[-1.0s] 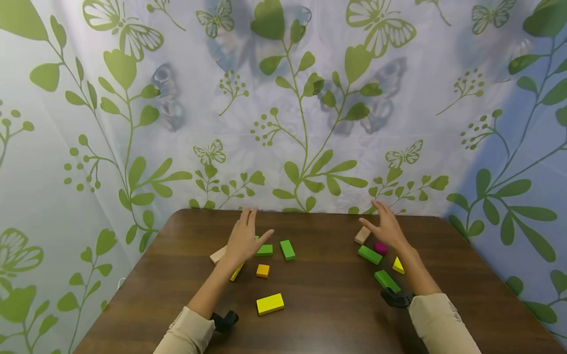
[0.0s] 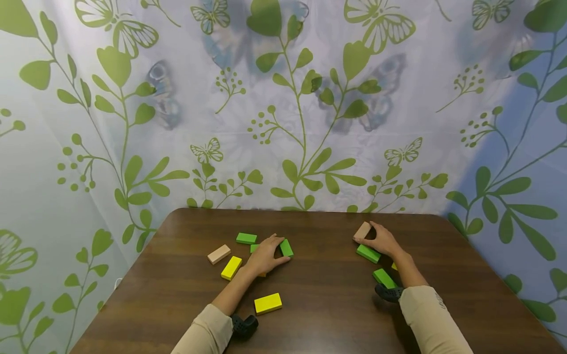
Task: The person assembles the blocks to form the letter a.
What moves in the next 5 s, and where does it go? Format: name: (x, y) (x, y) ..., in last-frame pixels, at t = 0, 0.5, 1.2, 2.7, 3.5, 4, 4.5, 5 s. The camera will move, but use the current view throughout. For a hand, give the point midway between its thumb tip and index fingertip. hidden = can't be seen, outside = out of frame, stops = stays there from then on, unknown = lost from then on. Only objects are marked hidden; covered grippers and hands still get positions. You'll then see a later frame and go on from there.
natural wooden block: (361, 232) (354, 231) (333, 237) (312, 247) stops
small orange cube: (263, 275) (259, 272) (253, 269) (303, 272) (309, 265) stops
left hand: (291, 248) (280, 245) (259, 268) (306, 272) (310, 265) (311, 264) (296, 270) (275, 301)
right hand: (369, 231) (361, 230) (338, 238) (318, 247) stops

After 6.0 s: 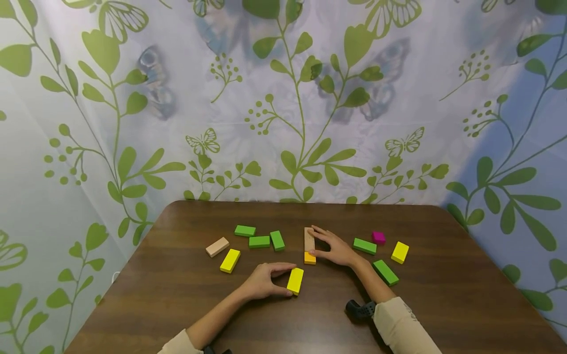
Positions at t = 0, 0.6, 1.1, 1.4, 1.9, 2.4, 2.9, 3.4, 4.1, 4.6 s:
yellow rectangular block: (295, 281) (302, 278) (308, 273) (310, 273) (311, 274) (311, 274) (311, 273) (311, 273) (317, 272) (318, 272)
left hand: (299, 281) (305, 278) (310, 272) stops

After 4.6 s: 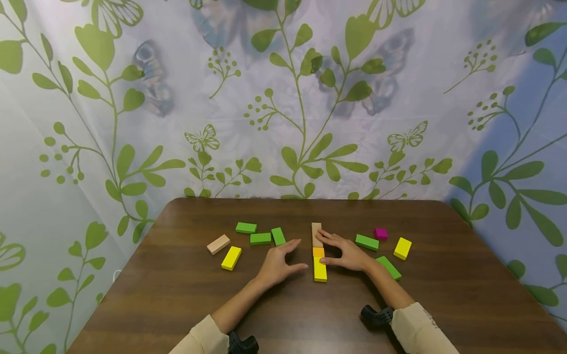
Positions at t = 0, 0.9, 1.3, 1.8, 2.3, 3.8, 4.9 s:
green rectangular block: (278, 236) (285, 238) (297, 245) (296, 249) (295, 254) (300, 225) (302, 223)
left hand: (308, 253) (291, 239) (303, 245) (302, 248) (299, 252) (299, 225) (295, 221)

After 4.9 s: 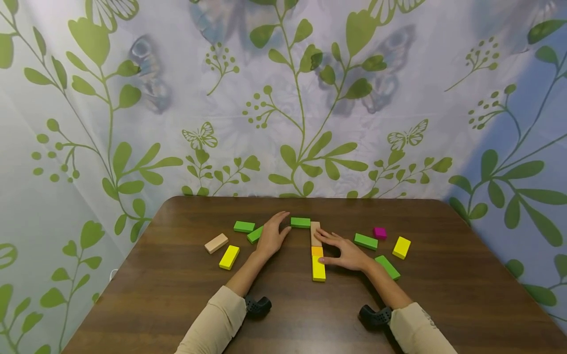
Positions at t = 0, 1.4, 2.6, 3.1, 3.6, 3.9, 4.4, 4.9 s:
green rectangular block: (254, 235) (275, 230) (280, 223) stops
green rectangular block: (245, 226) (245, 226) (245, 226) (245, 226) (245, 226) (247, 226) (248, 227) (279, 237)
left hand: (294, 220) (275, 230) (281, 224) (281, 223) (276, 219) (255, 220) (246, 228) (277, 238)

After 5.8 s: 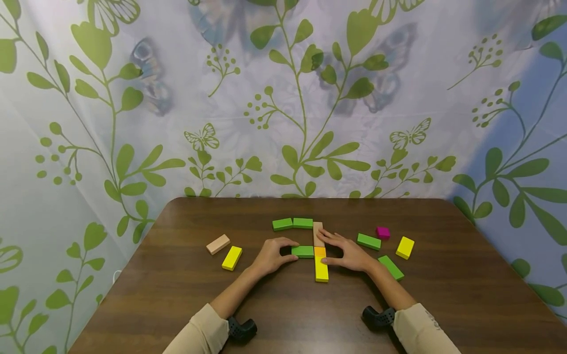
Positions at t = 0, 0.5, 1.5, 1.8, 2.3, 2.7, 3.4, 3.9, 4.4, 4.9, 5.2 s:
yellow rectangular block: (232, 258) (232, 258) (232, 258) (232, 258) (232, 258) (232, 258) (232, 258) (232, 257) (247, 248) (278, 252) (278, 252)
left hand: (303, 252) (300, 244) (281, 223) (282, 223) (282, 222) (285, 221) (271, 246) (237, 260) (249, 252) (279, 253) (279, 253)

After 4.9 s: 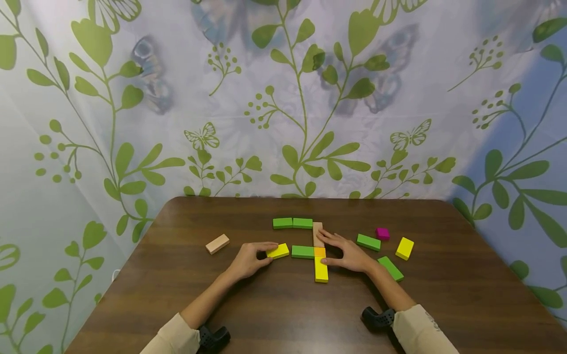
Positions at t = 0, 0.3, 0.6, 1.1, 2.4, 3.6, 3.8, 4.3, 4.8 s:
natural wooden block: (217, 244) (217, 244) (217, 244) (217, 244) (217, 244) (241, 249) (242, 250) (247, 266) (247, 268)
left hand: (279, 253) (279, 253) (279, 253) (281, 253) (268, 241) (240, 251) (243, 255) (248, 274) (250, 269)

